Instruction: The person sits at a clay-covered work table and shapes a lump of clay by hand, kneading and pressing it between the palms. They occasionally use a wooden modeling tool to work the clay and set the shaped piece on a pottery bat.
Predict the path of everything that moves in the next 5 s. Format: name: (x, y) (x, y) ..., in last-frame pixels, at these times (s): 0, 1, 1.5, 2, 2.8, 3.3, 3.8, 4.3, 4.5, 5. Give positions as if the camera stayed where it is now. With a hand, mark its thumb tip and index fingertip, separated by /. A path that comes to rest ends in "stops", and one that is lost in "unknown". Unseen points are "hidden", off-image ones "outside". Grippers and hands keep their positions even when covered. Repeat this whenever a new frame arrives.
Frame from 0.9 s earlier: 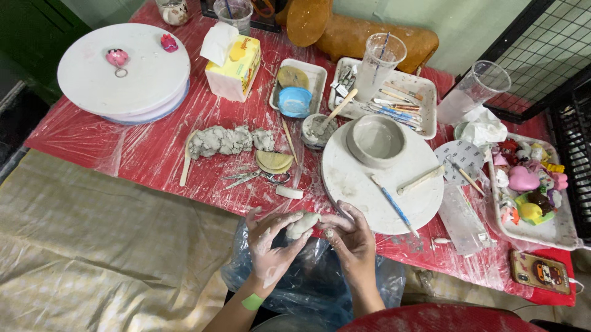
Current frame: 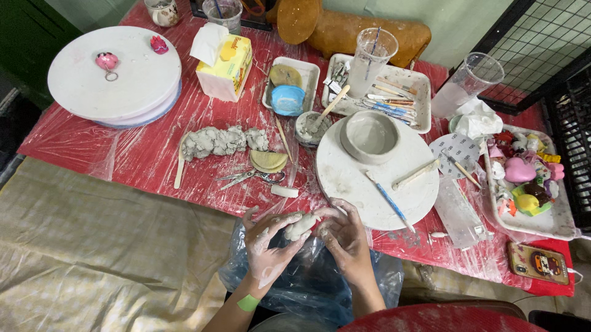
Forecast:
shaped gray clay piece: (300, 226) (302, 229) (326, 194) (349, 189) stops
left hand: (307, 233)/(299, 217) (308, 236)/(298, 219) (329, 205)/(325, 188) (346, 205)/(348, 179) (219, 151)/(189, 113) (208, 139)/(205, 116) (209, 141)/(201, 116) (208, 153)/(195, 122) (200, 151)/(186, 117) (334, 226)/(344, 213)
right hand: (321, 232)/(334, 201) (325, 230)/(348, 214) (363, 229)/(369, 218) (373, 234)/(379, 224) (239, 167)/(239, 138) (222, 146)/(225, 120) (223, 139)/(221, 108) (223, 139)/(229, 133) (223, 127)/(227, 122) (392, 218)/(391, 205)

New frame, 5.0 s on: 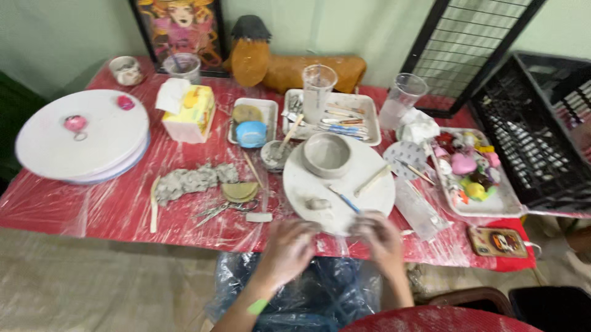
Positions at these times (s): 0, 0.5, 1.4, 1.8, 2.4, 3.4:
blue-handled sculpting tool: (346, 201) (355, 209) (205, 196) (207, 204) (204, 213) (204, 213)
tiny gray clay bit: hidden (404, 258) (361, 220) (364, 226) (378, 232) (350, 228)
left hand: (310, 245)/(316, 230) (362, 243)/(366, 233) (209, 223)/(203, 217) (215, 229)/(203, 216) (342, 268)/(345, 250) (323, 256)/(323, 242)
right hand: (361, 226)/(358, 215) (410, 255)/(411, 246) (370, 224)/(369, 213) (373, 231)/(375, 217) (387, 235)/(382, 225) (363, 232)/(364, 224)

